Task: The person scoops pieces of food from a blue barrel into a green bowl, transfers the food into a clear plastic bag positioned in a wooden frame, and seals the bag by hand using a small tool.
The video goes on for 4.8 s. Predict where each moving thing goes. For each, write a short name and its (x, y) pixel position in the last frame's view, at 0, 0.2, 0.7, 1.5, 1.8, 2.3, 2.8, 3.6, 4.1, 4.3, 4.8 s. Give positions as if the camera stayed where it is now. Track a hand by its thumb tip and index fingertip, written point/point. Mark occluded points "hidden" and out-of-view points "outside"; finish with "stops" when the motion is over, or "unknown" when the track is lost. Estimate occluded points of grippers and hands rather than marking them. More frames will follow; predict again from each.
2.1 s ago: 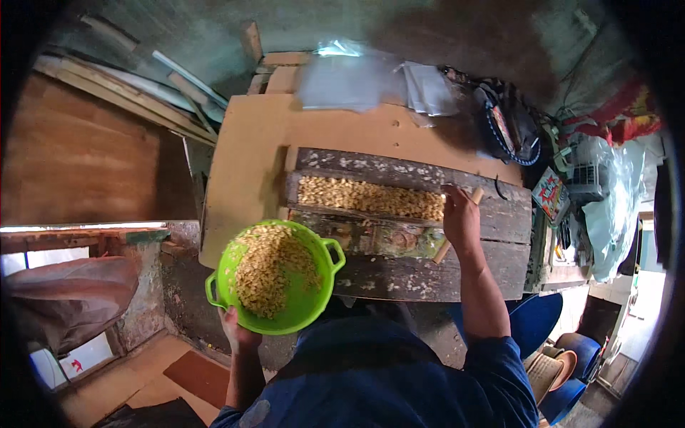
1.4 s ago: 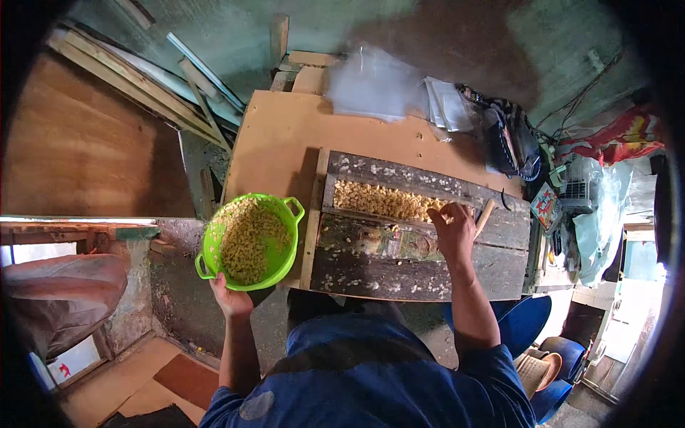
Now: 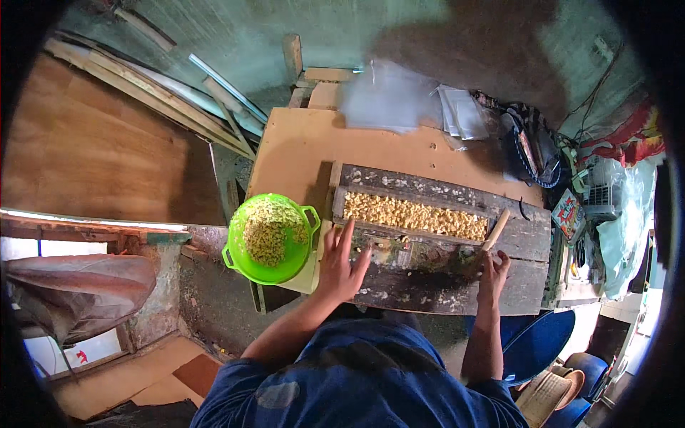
flat wooden stick: (489, 241) (488, 243) (497, 248) (371, 232) (417, 241) (443, 245) (465, 254) (460, 255) (487, 269) (485, 262) (485, 259)
left hand: (368, 253)/(349, 222) (372, 223)/(346, 198) (369, 221)/(343, 196) (364, 262)/(349, 228) (365, 265)/(350, 227) (360, 265)/(346, 227) (361, 267)/(345, 229) (377, 273)/(365, 235) unknown
right hand: (488, 252)/(496, 250) (484, 251)/(493, 246) (491, 258)/(499, 251) (375, 250)/(377, 245) (414, 258)/(413, 254) (435, 262)/(434, 261) (455, 264)/(452, 263) (454, 270)/(451, 271) (479, 282)/(477, 279) (479, 275)/(477, 273) (480, 271)/(476, 269)

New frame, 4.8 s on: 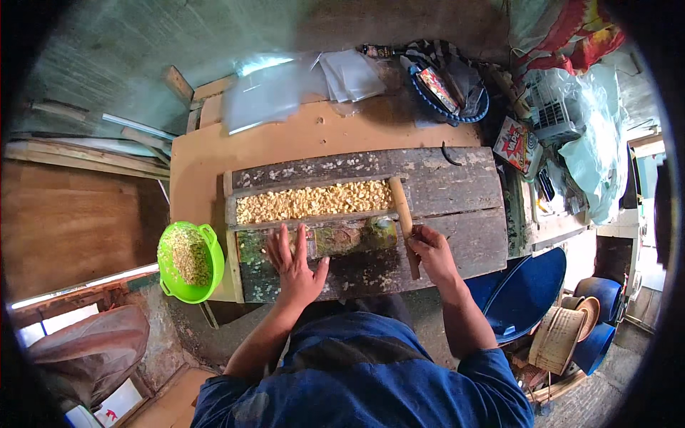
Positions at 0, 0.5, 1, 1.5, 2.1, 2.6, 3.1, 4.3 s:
flat wooden stick: (407, 227) (408, 240) (399, 233) (435, 231) (422, 243) stops
left hand: (325, 259)/(300, 226) (338, 259)/(327, 226) (335, 261)/(322, 227) (316, 282)/(300, 248) (285, 298)/(265, 269) (275, 301)/(265, 277) (267, 268)/(249, 247) (272, 285)/(262, 262)
right hand: (410, 240)/(406, 237) (415, 260)/(413, 254) (403, 245)/(402, 242) (432, 244)/(431, 239) (458, 220)/(449, 220) (377, 277)/(378, 267) (336, 260)/(335, 243) (304, 252)/(292, 232)

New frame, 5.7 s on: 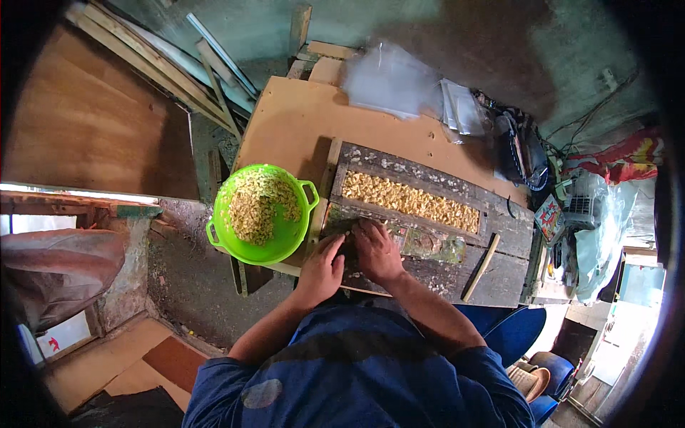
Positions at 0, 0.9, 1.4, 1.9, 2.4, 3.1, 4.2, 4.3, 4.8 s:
green plastic colander bowl: (262, 214) (262, 214) (264, 215) (238, 249) (300, 326) (316, 320) stops
flat wooden stick: (482, 267) (482, 267) (486, 260) (486, 262) (412, 255) (383, 259) (387, 273) (374, 301) (370, 282)
left hand: (341, 258)/(341, 235) (297, 284)/(293, 271) (258, 244)/(238, 237) (235, 289)/(228, 276) (293, 349)/(273, 332) (298, 338)/(281, 319) stops
right hand: (365, 244)/(357, 227) (384, 253)/(379, 225) (466, 265)/(479, 257) (479, 276)/(481, 275) (417, 264)/(420, 256) (395, 259)/(394, 248) (400, 277)/(395, 266) (393, 290)/(387, 280) (392, 272)/(387, 264)

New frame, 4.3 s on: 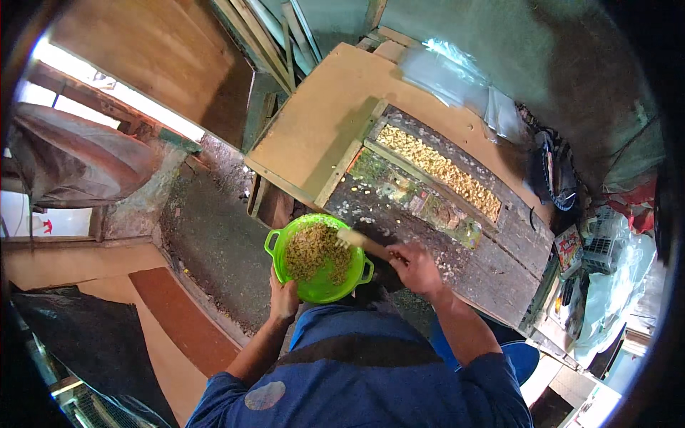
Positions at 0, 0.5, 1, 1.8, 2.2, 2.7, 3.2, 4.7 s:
green plastic colander bowl: (318, 258) (312, 256) (312, 256) (329, 264) (334, 268) (332, 265) (336, 269) (300, 131)
flat wooden stick: (377, 249) (379, 227) (370, 215) (424, 204) (410, 223) (417, 241) (390, 257) (491, 274)
left hand: (293, 279)/(283, 258) (289, 277)/(280, 257) (287, 280)/(279, 258) (300, 286)/(292, 261) (303, 288)/(295, 263) (303, 285)/(293, 261) (306, 288)/(299, 264) (271, 167)/(276, 165)
right hand: (399, 255)/(396, 243) (402, 236)/(399, 226) (395, 222)/(392, 212) (434, 223)/(437, 211) (427, 238)/(425, 226) (431, 259)/(430, 248) (410, 267)/(407, 257) (463, 310)/(473, 310)

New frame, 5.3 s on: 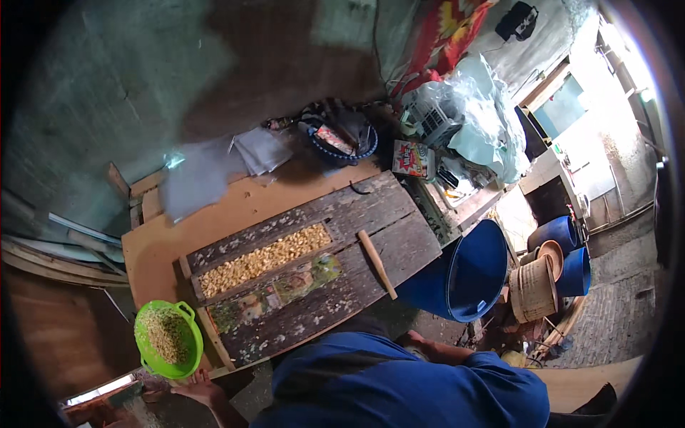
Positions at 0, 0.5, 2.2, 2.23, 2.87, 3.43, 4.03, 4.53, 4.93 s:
clear plastic strip: hidden hidden (378, 259) (370, 273) (334, 294) (316, 289) (360, 300) (375, 298) (395, 279)
clear plastic strip: hidden hidden (372, 260) (365, 274) (327, 292) (315, 285) (326, 319) (344, 322) (346, 318)
left hand: (171, 390)/(176, 375) (193, 398)/(193, 388) (357, 300)/(357, 290) (355, 294)/(357, 284) (316, 278)/(318, 263) (327, 295)/(325, 285) (328, 327)/(332, 320) (360, 324)/(361, 321) (351, 317)/(353, 301)
right hand: (392, 349)/(391, 343) (407, 338)/(403, 335) (411, 259)/(411, 256) (405, 267)/(404, 262) (357, 295)/(352, 298) (339, 311)/(337, 311) (379, 260)/(379, 268) (391, 261)/(390, 268) (416, 240)/(415, 246)

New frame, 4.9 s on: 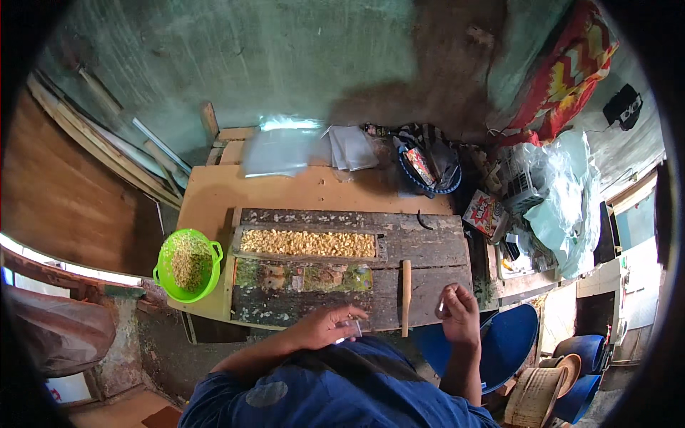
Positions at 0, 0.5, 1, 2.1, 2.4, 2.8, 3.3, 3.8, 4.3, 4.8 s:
clear plastic strip: (412, 317) (508, 316) (483, 331) (354, 320) (336, 291) (326, 280) (314, 250) (313, 252) (306, 247) (304, 246)
clear plastic strip: (351, 330) (363, 270) (371, 179) (363, 193) stops
left hand: (356, 330)/(366, 318) (354, 263)/(360, 262) (372, 180)/(363, 169) (321, 316)/(320, 315) (277, 286)/(276, 288) (256, 264)/(260, 266) (259, 240)/(257, 241) (256, 246)/(253, 243) (248, 245)/(244, 232) (263, 267)/(247, 249)
right hand: (449, 290)/(446, 296) (542, 326)/(540, 319) (520, 343)/(514, 343) (399, 311)/(397, 302) (409, 274)/(409, 271) (400, 267)/(398, 265) (377, 246)/(381, 240) (371, 249)/(378, 240) (383, 249)/(384, 241) (370, 268)/(371, 260)

